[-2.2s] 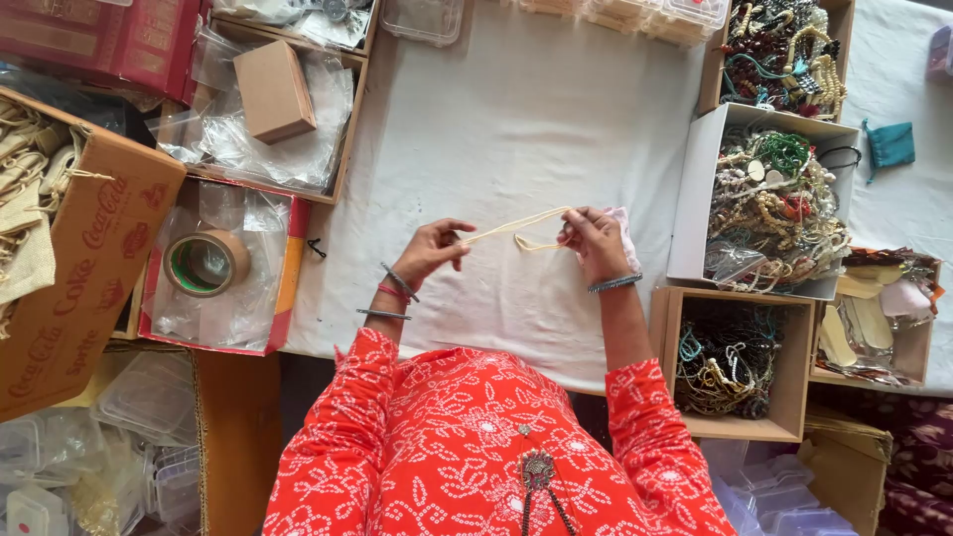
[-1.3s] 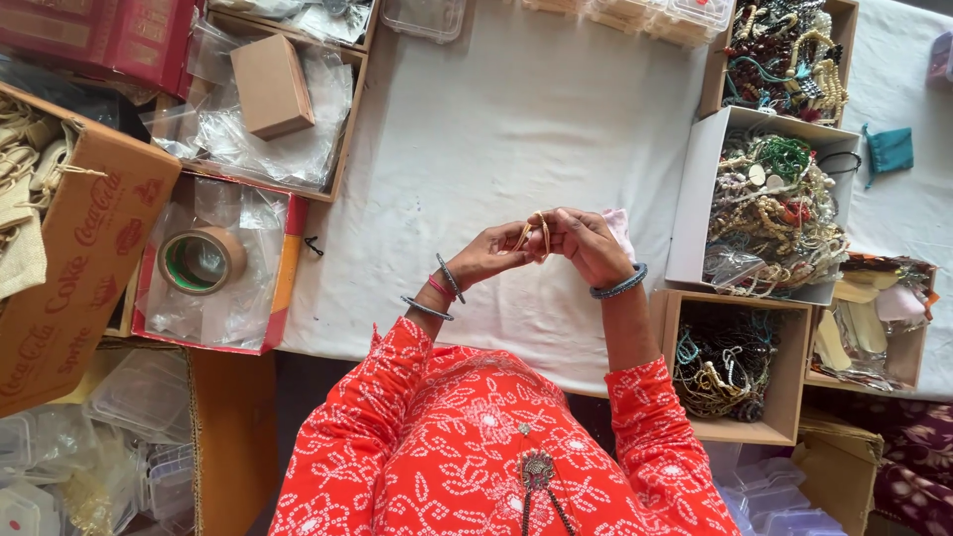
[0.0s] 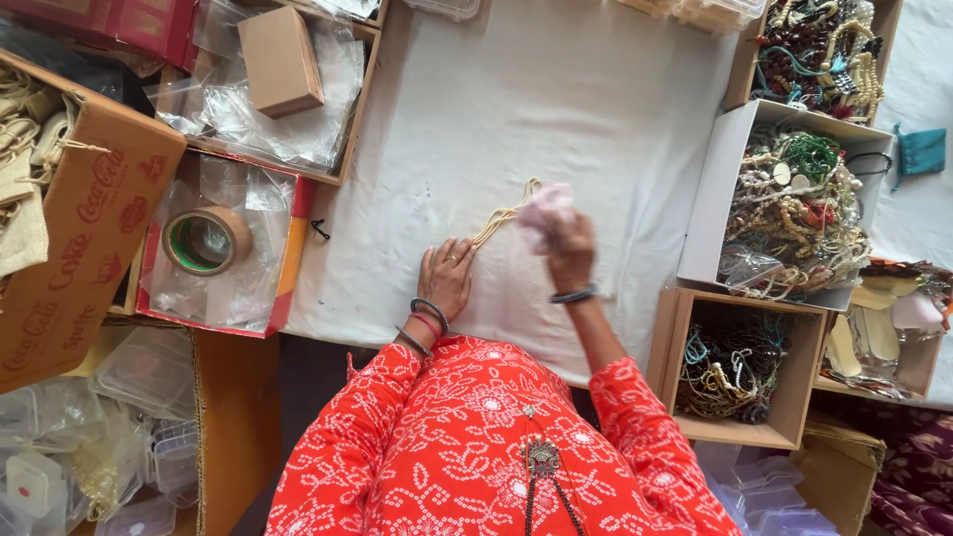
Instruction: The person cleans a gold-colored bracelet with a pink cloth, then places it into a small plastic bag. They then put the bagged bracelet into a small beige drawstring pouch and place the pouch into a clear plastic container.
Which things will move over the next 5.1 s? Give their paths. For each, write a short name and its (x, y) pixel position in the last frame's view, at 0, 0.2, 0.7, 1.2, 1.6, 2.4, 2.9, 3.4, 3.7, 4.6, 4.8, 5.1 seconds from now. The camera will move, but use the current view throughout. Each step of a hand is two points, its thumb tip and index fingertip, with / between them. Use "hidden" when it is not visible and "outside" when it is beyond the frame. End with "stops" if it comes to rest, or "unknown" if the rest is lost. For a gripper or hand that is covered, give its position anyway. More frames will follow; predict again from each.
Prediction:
gold chain bracelet: (502, 216) (487, 231) (522, 204) (521, 211) (523, 214) (513, 217) (520, 215) (517, 218) stops
pink cloth: (545, 214) (502, 215) (479, 236) (477, 246) (625, 207) (635, 214) stops
left hand: (469, 272)/(474, 246) (462, 278)/(469, 248) (463, 278)/(469, 250) (461, 280)/(467, 253) (455, 279)/(464, 243) (458, 262)/(454, 244) (455, 260)/(452, 242) (450, 256)/(450, 240) (448, 256)/(451, 237) (444, 244)/(447, 230) (440, 242)/(443, 228) (458, 224)/(480, 217)
right hand: (552, 229)/(551, 212) (512, 226)/(506, 206) (502, 245)/(482, 226) (489, 263)/(476, 247) (635, 219)/(630, 202) (507, 218)/(507, 216) (463, 253)/(463, 248) (460, 250)/(461, 242) (470, 248)/(474, 244) (463, 255)/(460, 251) (465, 253)/(467, 252) (476, 241)/(479, 242)

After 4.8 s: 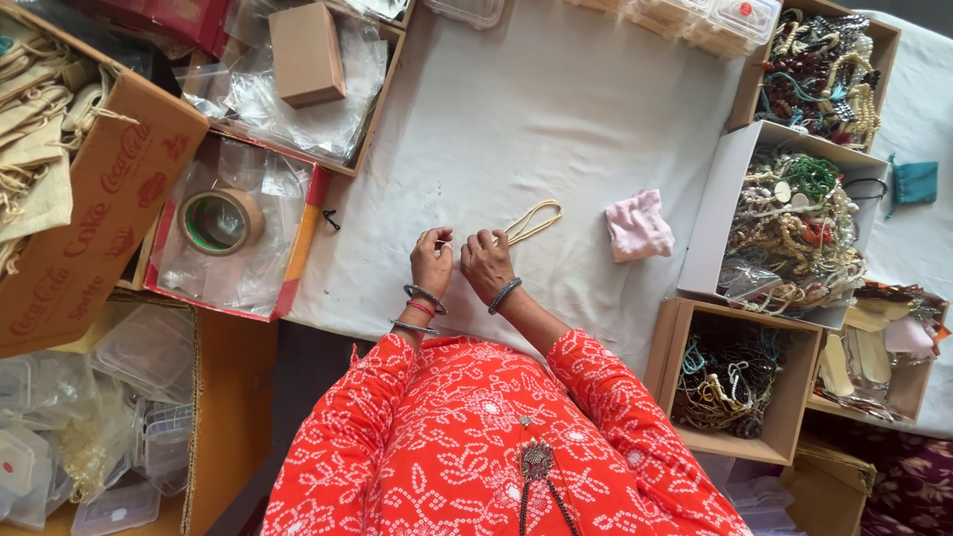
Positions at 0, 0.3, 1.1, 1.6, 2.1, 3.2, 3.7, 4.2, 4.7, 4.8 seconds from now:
gold chain bracelet: (524, 226) (521, 224) (536, 235) (533, 239) (522, 241) (524, 230) (512, 231) (513, 231) (503, 237) (511, 235)
pink cloth: (637, 226) (637, 226) (637, 226) (637, 226) (625, 220) (588, 248) (593, 183) (562, 189) (521, 212) (562, 190)
left hand: (446, 244)/(449, 230) (467, 225)/(487, 220) (532, 239)/(538, 242) (531, 242)/(536, 248) (520, 235)/(523, 247) (502, 255)/(499, 222) (483, 304)/(491, 270) stops
right hand: (470, 255)/(472, 254) (483, 243)/(486, 243) (539, 244)/(539, 235) (539, 250)/(538, 236) (620, 225)/(624, 205) (590, 261)/(590, 239) (583, 200)/(584, 177) (565, 209)/(565, 187) (526, 230)/(520, 203) (557, 203)/(562, 178)

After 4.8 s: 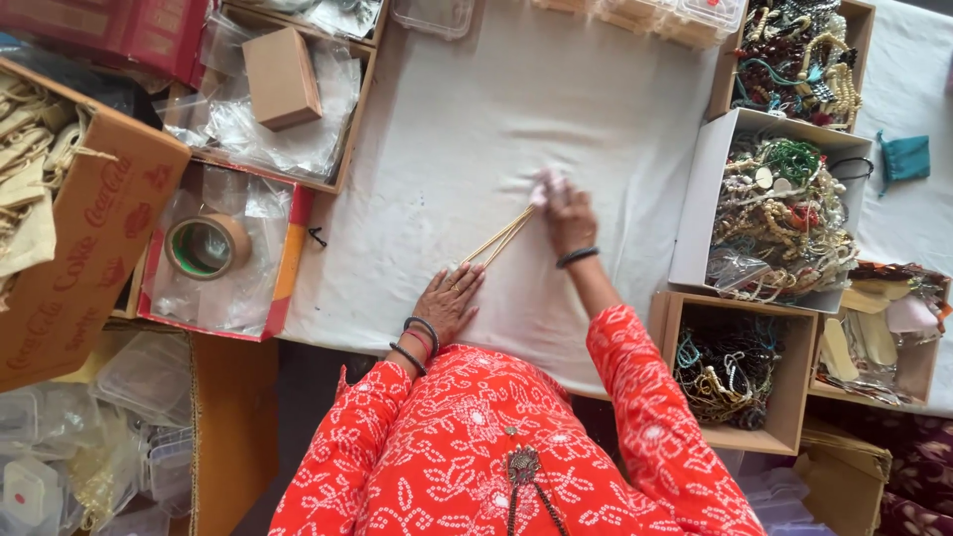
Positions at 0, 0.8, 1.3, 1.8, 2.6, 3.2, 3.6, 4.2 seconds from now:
pink cloth: (548, 189) (608, 223) (613, 232) (620, 232) (574, 231) (577, 187) (524, 211) (536, 219)
left hand: (477, 307)/(483, 272) (469, 287)/(469, 257) (471, 265)/(472, 260) (590, 212)/(588, 201) (467, 286)/(465, 252) (460, 294)/(463, 259) stops
right hand: (544, 202)/(547, 177) (600, 240)/(607, 217) (596, 246)/(611, 226) (600, 247)/(614, 228) (562, 241)/(571, 218) (565, 202)/(573, 177) (531, 226)/(527, 201) (541, 235)/(535, 209)

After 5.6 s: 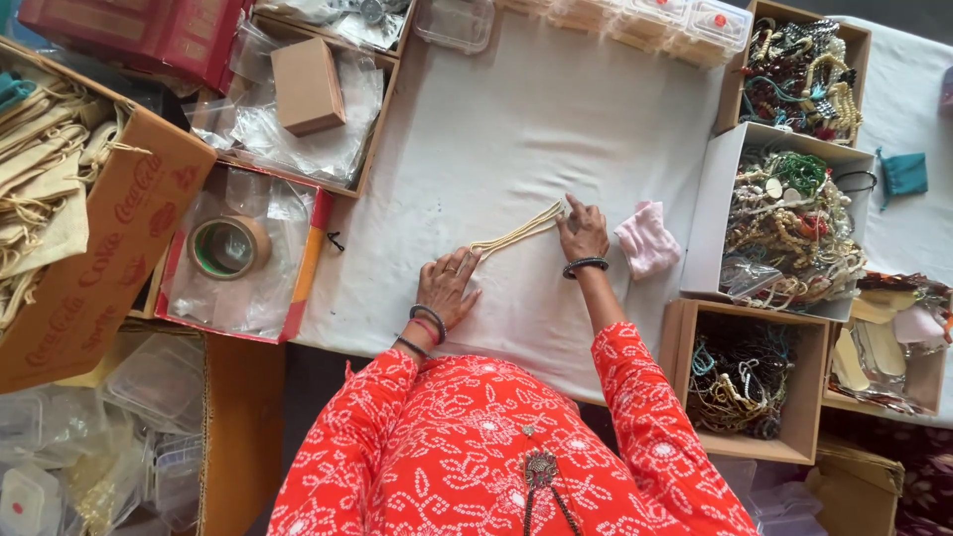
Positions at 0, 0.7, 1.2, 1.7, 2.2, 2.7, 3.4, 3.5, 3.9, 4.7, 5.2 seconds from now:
gold chain bracelet: (520, 232) (520, 237) (530, 236) (539, 239) (537, 240) (515, 251) (552, 261) (551, 260) (548, 257) (549, 247) (533, 242)
left hand: (479, 292)/(478, 249) (466, 271)/(463, 249) (488, 269)/(487, 241) (494, 265)/(498, 255) (492, 251)/(491, 249) (487, 243)/(489, 241) (528, 249)/(530, 245) (536, 258)/(536, 255) (549, 278)/(549, 263) (532, 248)/(533, 248) (488, 212)/(489, 212)
right hand: (556, 217)/(567, 195) (502, 259)/(499, 247) (503, 259)/(503, 250) (510, 263)/(512, 255) (510, 262)/(512, 257) (541, 260)/(542, 252) (570, 245)/(563, 237) (573, 244)/(565, 234) (574, 242)/(567, 233) (566, 255)/(573, 235) (549, 252)/(543, 243)

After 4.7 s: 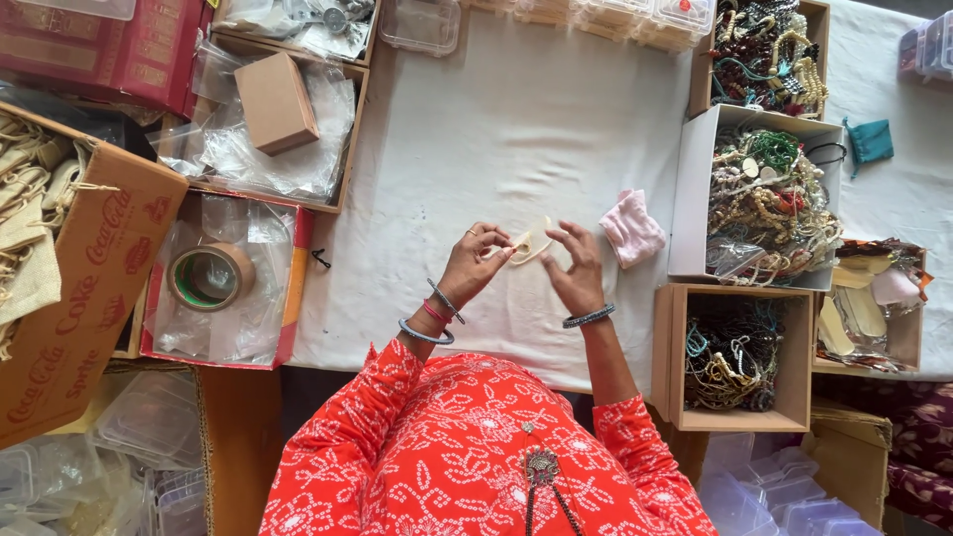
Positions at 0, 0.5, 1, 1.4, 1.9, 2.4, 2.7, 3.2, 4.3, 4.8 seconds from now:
gold chain bracelet: (529, 246) (512, 242) (531, 252) (540, 258) (508, 225) (510, 231) (531, 246) (504, 228) (529, 239) (518, 237)
left hand: (511, 249)/(512, 248) (464, 214)/(465, 214) (516, 261)/(531, 257) (514, 274)/(532, 275) (482, 199)/(494, 188) (506, 215)/(512, 201) (521, 252)/(536, 252) (488, 211)/(502, 198) (522, 253)/(533, 255) (509, 241)/(523, 232)
right hand: (546, 253)/(552, 232) (529, 252)/(522, 242) (541, 248)/(537, 243) (559, 236)/(555, 231) (530, 265)/(532, 255) (520, 270)/(523, 256) (540, 229)/(540, 218) (522, 271)/(520, 263) (551, 235)/(546, 228) (525, 258)/(522, 248)

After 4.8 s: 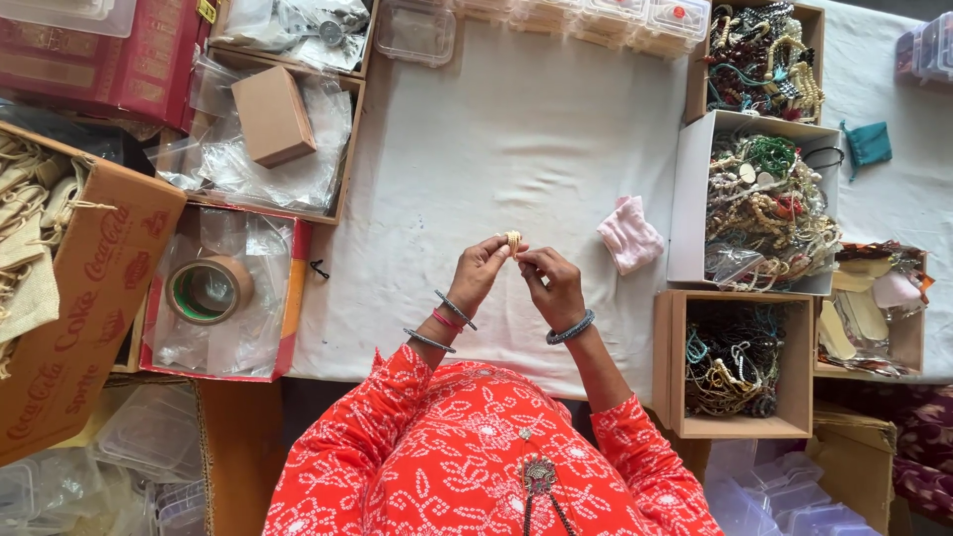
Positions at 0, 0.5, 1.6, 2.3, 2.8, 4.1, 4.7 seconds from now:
gold chain bracelet: (514, 241) (514, 245) (514, 235) (517, 234) (514, 232) (504, 219) (504, 219)
left hand: (505, 245)/(520, 237) (514, 258)/(513, 243) (513, 235)/(510, 231) (495, 240)/(501, 224) (492, 247)/(495, 229) (339, 292)/(344, 293) (227, 320)/(191, 318)
right hand: (522, 263)/(518, 253) (529, 257)/(527, 249) (526, 234)/(524, 229) (543, 250)/(542, 244) (531, 251)/(530, 245) (540, 241)/(540, 239) (534, 240)/(536, 237)

